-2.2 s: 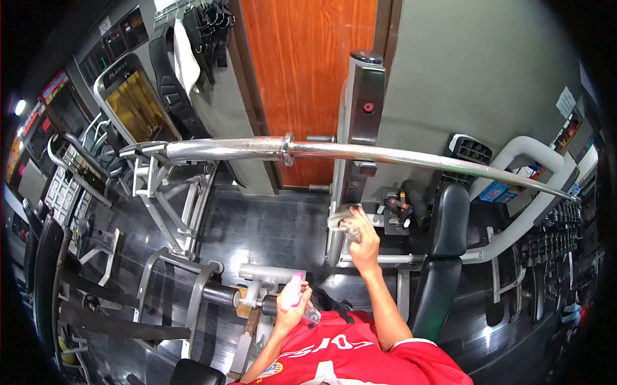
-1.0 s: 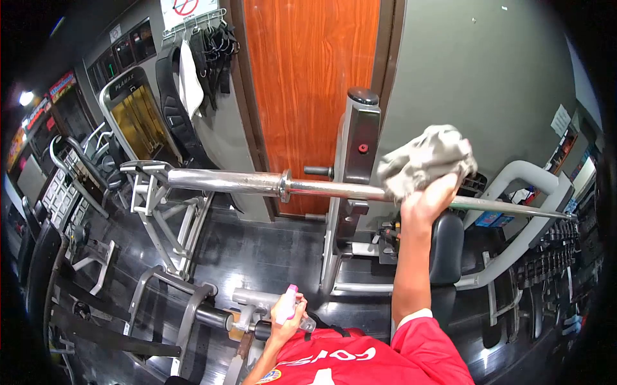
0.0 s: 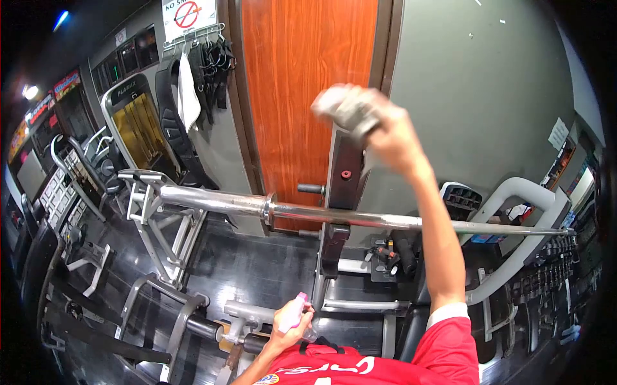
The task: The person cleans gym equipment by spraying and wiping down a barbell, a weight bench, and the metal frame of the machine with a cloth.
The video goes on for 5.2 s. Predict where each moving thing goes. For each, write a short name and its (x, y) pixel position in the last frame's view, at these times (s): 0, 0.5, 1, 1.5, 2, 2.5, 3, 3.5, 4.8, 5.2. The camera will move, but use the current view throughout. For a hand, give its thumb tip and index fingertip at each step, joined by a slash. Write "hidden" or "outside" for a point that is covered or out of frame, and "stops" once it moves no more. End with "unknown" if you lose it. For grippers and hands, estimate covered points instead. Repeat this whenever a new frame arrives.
spray bottle with pink nozzle: (296, 317) (310, 312) (332, 296) (345, 302) (362, 299) (370, 293) (352, 297) (375, 297) (342, 316) (342, 310)
grey cleaning cloth: (347, 110) (363, 197) (354, 148) (390, 175) (363, 186) (448, 203) (458, 258) (469, 283) (417, 225) (455, 226)
left hand: (311, 313)/(309, 305) (325, 309)/(323, 300) (349, 292)/(345, 281) (364, 296)/(353, 283) (377, 289)/(365, 281) (386, 282)/(371, 273) (369, 286)/(363, 284) (392, 290)/(387, 288) (358, 308)/(355, 304) (357, 304)/(355, 300)
right hand: (361, 120)/(348, 105) (375, 211)/(369, 192) (358, 178)/(355, 144) (409, 176)/(405, 153) (380, 207)/(367, 190) (481, 216)/(474, 197) (485, 266)/(480, 252) (493, 295)/(491, 279) (430, 238)/(427, 216) (450, 237)/(452, 216)

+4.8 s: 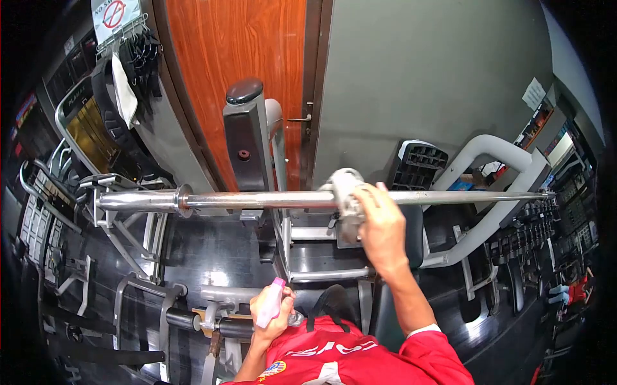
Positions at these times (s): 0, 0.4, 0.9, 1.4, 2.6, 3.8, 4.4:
grey cleaning cloth: (346, 200) (401, 197) (323, 192) (388, 194) (389, 228) (280, 209) (373, 203)
right hand: (366, 215)/(357, 190) (396, 210)/(395, 186) (333, 212)/(326, 198) (378, 227)/(372, 198) (403, 228)/(396, 217) (299, 223)/(283, 190) (394, 195)/(387, 165)

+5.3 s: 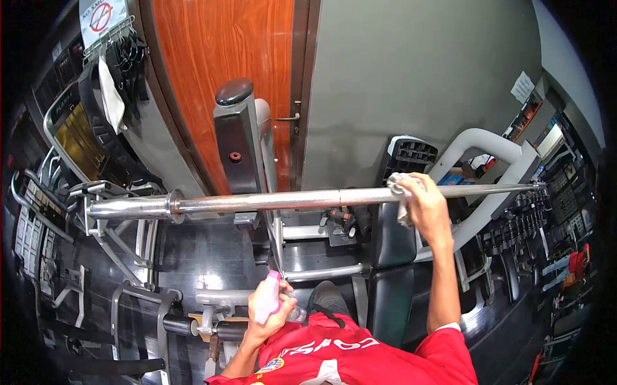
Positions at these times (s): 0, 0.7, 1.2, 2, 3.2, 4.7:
spray bottle with pink nozzle: (271, 300) (288, 253) (302, 203) (313, 188) (323, 226) (312, 155)
grey cleaning cloth: (403, 194) (368, 136) (358, 112) (317, 103) (246, 155) (242, 112)
left hand: (294, 299)/(286, 286) (318, 247)/(296, 235) (311, 184)/(298, 177) (325, 178)/(307, 164) (337, 207)/(321, 202) (331, 141)/(296, 127)
right hand: (411, 198)/(402, 179) (371, 115)/(358, 112) (357, 91)/(344, 94) (321, 78)/(304, 76) (258, 165)/(252, 165) (245, 107)/(229, 100)

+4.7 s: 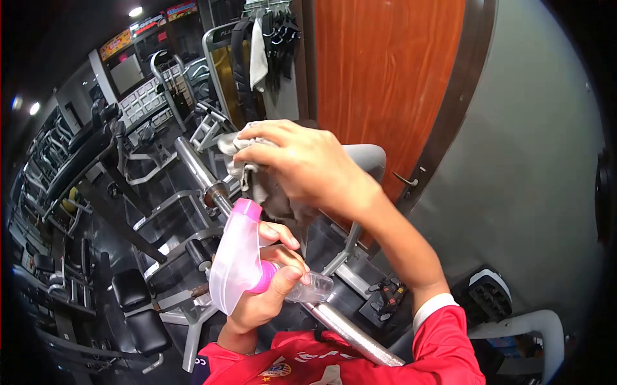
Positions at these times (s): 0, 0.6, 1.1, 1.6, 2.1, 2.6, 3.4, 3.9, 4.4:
spray bottle with pink nozzle: (253, 268) (296, 239) (306, 249) (305, 252) (305, 257) (306, 259) (304, 263) (306, 266) (311, 266)
grey cleaning cloth: (258, 171) (323, 173) (372, 160) (374, 143) (367, 162) (355, 180) (320, 217) (354, 206) (373, 174)
left hand: (301, 269)/(270, 229) (328, 240)/(313, 214) (335, 257)/(327, 231) (335, 261)/(327, 235) (333, 268)/(324, 241) (334, 268)/(326, 242) (333, 272)/(324, 246) (337, 278)/(327, 249) (341, 279)/(323, 252)
right hand: (270, 165)/(248, 153) (333, 158)/(326, 139) (372, 145)/(365, 137) (382, 150)/(379, 140) (373, 170)/(371, 152) (353, 195)/(357, 179) (331, 203)/(326, 195) (362, 212)/(361, 198) (365, 182)/(379, 165)

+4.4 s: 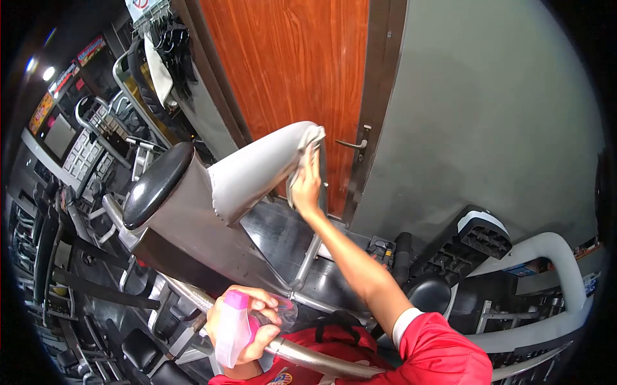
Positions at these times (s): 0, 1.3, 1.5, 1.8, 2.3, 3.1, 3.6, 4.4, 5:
grey cleaning cloth: (307, 156) (258, 150) (242, 176) (312, 123) (322, 153) (297, 186) (263, 229) (207, 174) (154, 184)
left hand: (283, 328)/(252, 302) (275, 317)/(251, 296) (269, 317)/(246, 295) (272, 319)/(248, 299) (272, 322)/(246, 302) (268, 320)/(244, 298) (268, 319)/(243, 296) (277, 317)/(255, 299) (284, 315)/(266, 297)
right hand: (301, 168)/(310, 144) (270, 199)/(261, 170) (269, 188)/(250, 180) (322, 141)/(315, 121) (326, 150)/(327, 139) (304, 173)/(303, 165) (271, 227)/(264, 207) (225, 229)/(198, 215) (186, 231)/(165, 228)

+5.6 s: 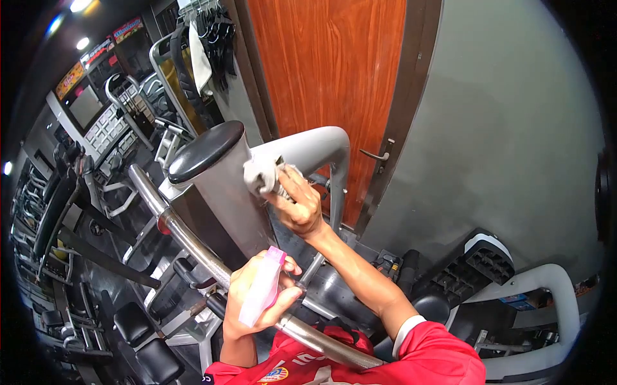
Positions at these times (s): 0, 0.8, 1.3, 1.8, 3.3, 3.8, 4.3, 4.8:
spray bottle with pink nozzle: (266, 288) (269, 294) (268, 295) (268, 296) (273, 281) (234, 275) (162, 366) (226, 374)
grey cleaning cloth: (267, 177) (329, 122) (337, 184) (279, 219) (292, 215) (360, 212) (403, 276) outside
left hand: (301, 289)/(288, 266) (305, 295)/(290, 274) (307, 297)/(291, 275) (306, 297)/(288, 275) (304, 287)/(291, 264) (270, 281)/(256, 244) outside/(159, 337) (250, 376)/(236, 364)
right hand: (276, 199)/(265, 191) (342, 134)/(334, 121) (345, 174)/(347, 165) (286, 201)/(278, 193) (297, 202)/(286, 193) (379, 196)/(365, 177) (429, 283)/(415, 253) outside/(366, 375)

